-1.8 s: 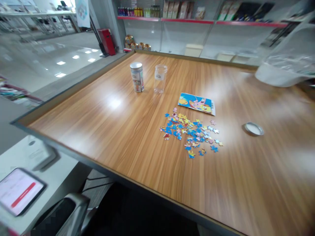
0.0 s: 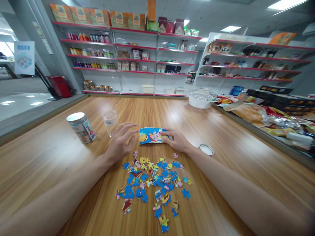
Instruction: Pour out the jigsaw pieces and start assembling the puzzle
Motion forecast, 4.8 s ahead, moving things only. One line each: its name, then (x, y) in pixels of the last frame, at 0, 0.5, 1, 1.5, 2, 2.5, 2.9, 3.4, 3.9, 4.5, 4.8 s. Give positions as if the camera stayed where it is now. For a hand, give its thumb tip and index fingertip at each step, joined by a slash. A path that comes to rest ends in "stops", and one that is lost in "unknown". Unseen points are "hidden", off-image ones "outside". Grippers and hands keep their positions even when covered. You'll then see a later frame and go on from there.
cartoon reference picture sheet: (155, 136) (156, 133) (157, 130) (157, 130) (156, 132) (155, 133) (156, 127) stops
left hand: (135, 137)/(141, 132) (136, 141)/(143, 140) (140, 155)/(146, 154) (145, 159)/(149, 160) (147, 149)/(148, 139) (145, 148)/(148, 140) (143, 158)/(147, 157) (144, 159)/(148, 155) (145, 163)/(146, 158) (148, 162)/(149, 159) (149, 162)/(150, 159)
right hand: (163, 138)/(160, 133) (165, 139)/(162, 133) (168, 149)/(165, 150) (162, 158)/(159, 159) (162, 150)/(158, 140) (162, 150)/(157, 142) (165, 149)/(160, 148) (163, 154)/(157, 153) (160, 158)/(155, 156) (151, 163)/(151, 158) (151, 163)/(153, 161)

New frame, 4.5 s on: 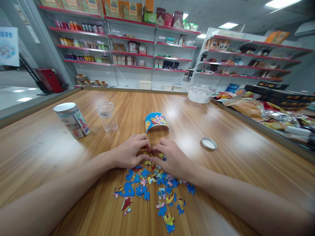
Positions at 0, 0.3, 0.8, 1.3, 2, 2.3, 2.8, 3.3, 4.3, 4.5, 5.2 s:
cartoon reference picture sheet: (157, 120) (157, 120) (157, 120) (157, 120) (157, 120) (156, 118) (154, 126) (156, 131) (155, 128) stops
left hand: (149, 157)/(149, 154) (150, 156)/(150, 154) (150, 148)/(146, 154) (149, 148)/(146, 156) (148, 144)/(143, 150) (147, 137)/(148, 133) (148, 136)/(152, 133) (149, 141)/(153, 142) (146, 130)/(145, 125) (144, 128)/(143, 124) (142, 129)/(144, 124)
right hand: (151, 158)/(151, 153) (152, 157)/(154, 156) (155, 153)/(156, 155) (155, 152)/(155, 153) (164, 139)/(161, 140) (164, 138)/(160, 129) (169, 128)/(167, 127) (167, 136)/(167, 123) (170, 129)/(177, 114) (168, 129)/(166, 123) (169, 130)/(167, 127)

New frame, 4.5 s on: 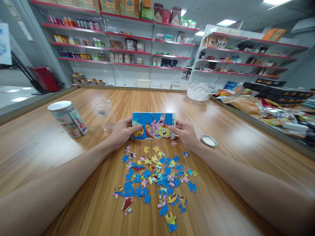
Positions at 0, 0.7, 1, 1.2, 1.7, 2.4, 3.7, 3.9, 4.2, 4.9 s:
pile of jigsaw pieces: (155, 178) (155, 178) (155, 178) (155, 178) (155, 178) (155, 178) (155, 178) (155, 178) (155, 177) (153, 186)
left hand: (144, 126)/(143, 122) (142, 127)/(143, 123) (141, 124)/(142, 122) (141, 123)/(141, 123) (142, 129)/(139, 116) (141, 136)/(146, 136) (139, 130)/(140, 130) (139, 131)/(142, 132) (145, 146)/(152, 140) (142, 139)/(144, 128)
right hand: (168, 127)/(166, 121) (169, 128)/(167, 125) (169, 126)/(167, 122) (168, 125)/(166, 123) (170, 122)/(175, 115) (167, 131)/(165, 132) (171, 132)/(166, 130) (171, 132)/(166, 131) (171, 136)/(167, 133) (168, 133)/(163, 127)

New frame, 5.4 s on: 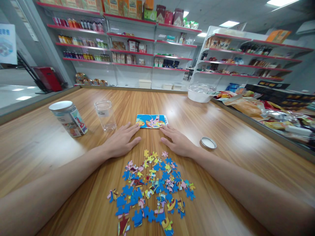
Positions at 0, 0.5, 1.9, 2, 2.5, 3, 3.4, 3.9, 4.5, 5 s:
pile of jigsaw pieces: (151, 187) (151, 187) (151, 187) (150, 189) (150, 193) (150, 194) (152, 198) stops
left hand: (140, 139)/(141, 127) (146, 156)/(154, 154) (142, 155)/(149, 157) (141, 154)/(148, 156) (145, 167)/(154, 156) (146, 183)/(157, 148) (140, 150)/(145, 155) (145, 160)/(147, 160) (147, 163)/(149, 162) (150, 194)/(153, 184)
right hand: (161, 140)/(158, 129) (157, 157)/(152, 156) (158, 156)/(152, 157) (158, 160)/(154, 162) (159, 160)/(154, 162) (164, 155)/(156, 147) (164, 159)/(159, 163) (171, 171)/(179, 167) (152, 170)/(166, 169) (153, 157)/(158, 162)

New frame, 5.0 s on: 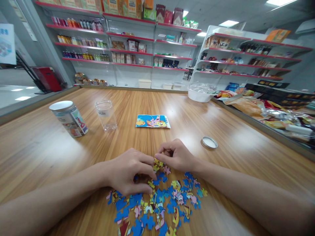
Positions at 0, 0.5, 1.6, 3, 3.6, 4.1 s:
left hand: (152, 193)/(155, 184) (150, 192)/(152, 182) (146, 188)/(144, 184) (141, 167)/(144, 168) (139, 170)/(139, 165) (139, 176)/(138, 167)
right hand: (155, 157)/(159, 161) (155, 158)/(160, 163) (156, 158)/(161, 162) (163, 163)/(162, 163) stops

